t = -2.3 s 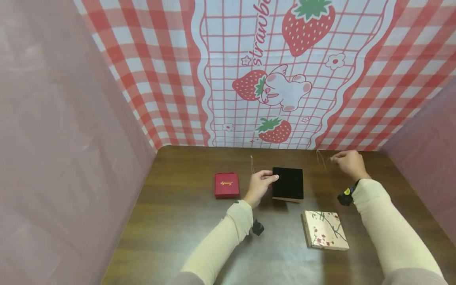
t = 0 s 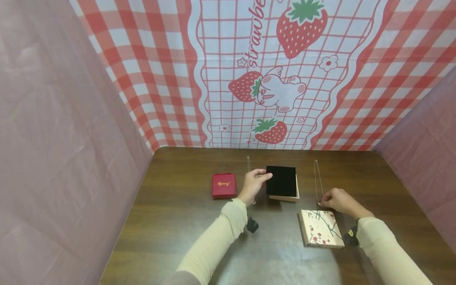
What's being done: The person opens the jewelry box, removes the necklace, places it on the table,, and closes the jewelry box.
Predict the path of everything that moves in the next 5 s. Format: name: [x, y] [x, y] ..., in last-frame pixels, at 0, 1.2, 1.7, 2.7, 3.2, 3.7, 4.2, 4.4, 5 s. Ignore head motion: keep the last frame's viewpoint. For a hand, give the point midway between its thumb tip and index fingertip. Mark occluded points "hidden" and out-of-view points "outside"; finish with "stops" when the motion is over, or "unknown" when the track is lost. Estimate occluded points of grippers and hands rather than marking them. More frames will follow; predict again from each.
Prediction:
right hand: [325, 205] [320, 192] [316, 187] [304, 176] [296, 178] [296, 179] stops

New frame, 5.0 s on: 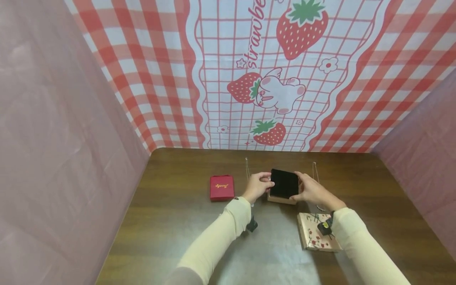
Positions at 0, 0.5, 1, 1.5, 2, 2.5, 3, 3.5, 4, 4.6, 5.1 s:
left hand: [277, 178] [276, 182] [275, 182] [276, 182] [278, 186] [278, 188] [279, 191] [279, 191] [278, 185] stops
right hand: [295, 184] [294, 185] [293, 185] [291, 184] [291, 185] [290, 187] [289, 191] [289, 192] [289, 192] [294, 188] [303, 198]

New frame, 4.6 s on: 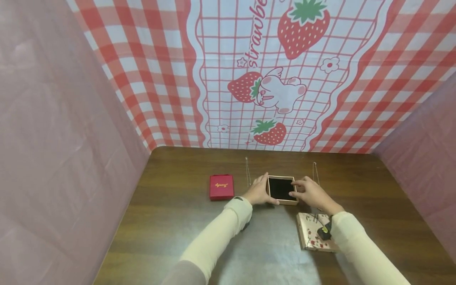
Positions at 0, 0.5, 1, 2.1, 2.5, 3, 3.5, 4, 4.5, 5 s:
floral jewelry box lid: [318, 232] [318, 232] [318, 232] [319, 232] [318, 233] [320, 230] [317, 222] [314, 212] [309, 203] [304, 196]
right hand: [294, 188] [303, 198] [312, 217] [320, 232] [319, 234] [319, 231] [318, 223] [316, 212] [312, 202] [307, 196]

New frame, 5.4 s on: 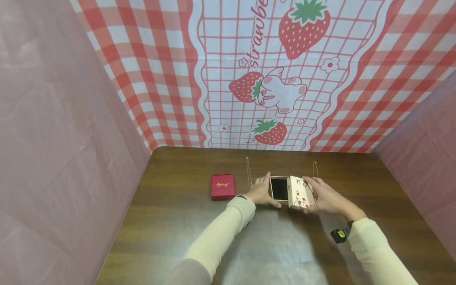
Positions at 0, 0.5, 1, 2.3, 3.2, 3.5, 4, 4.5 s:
floral jewelry box lid: [303, 193] [297, 190] [290, 187] [285, 187] [287, 189] stops
right hand: [306, 193] [301, 188] [294, 186] [288, 186] [294, 187] stops

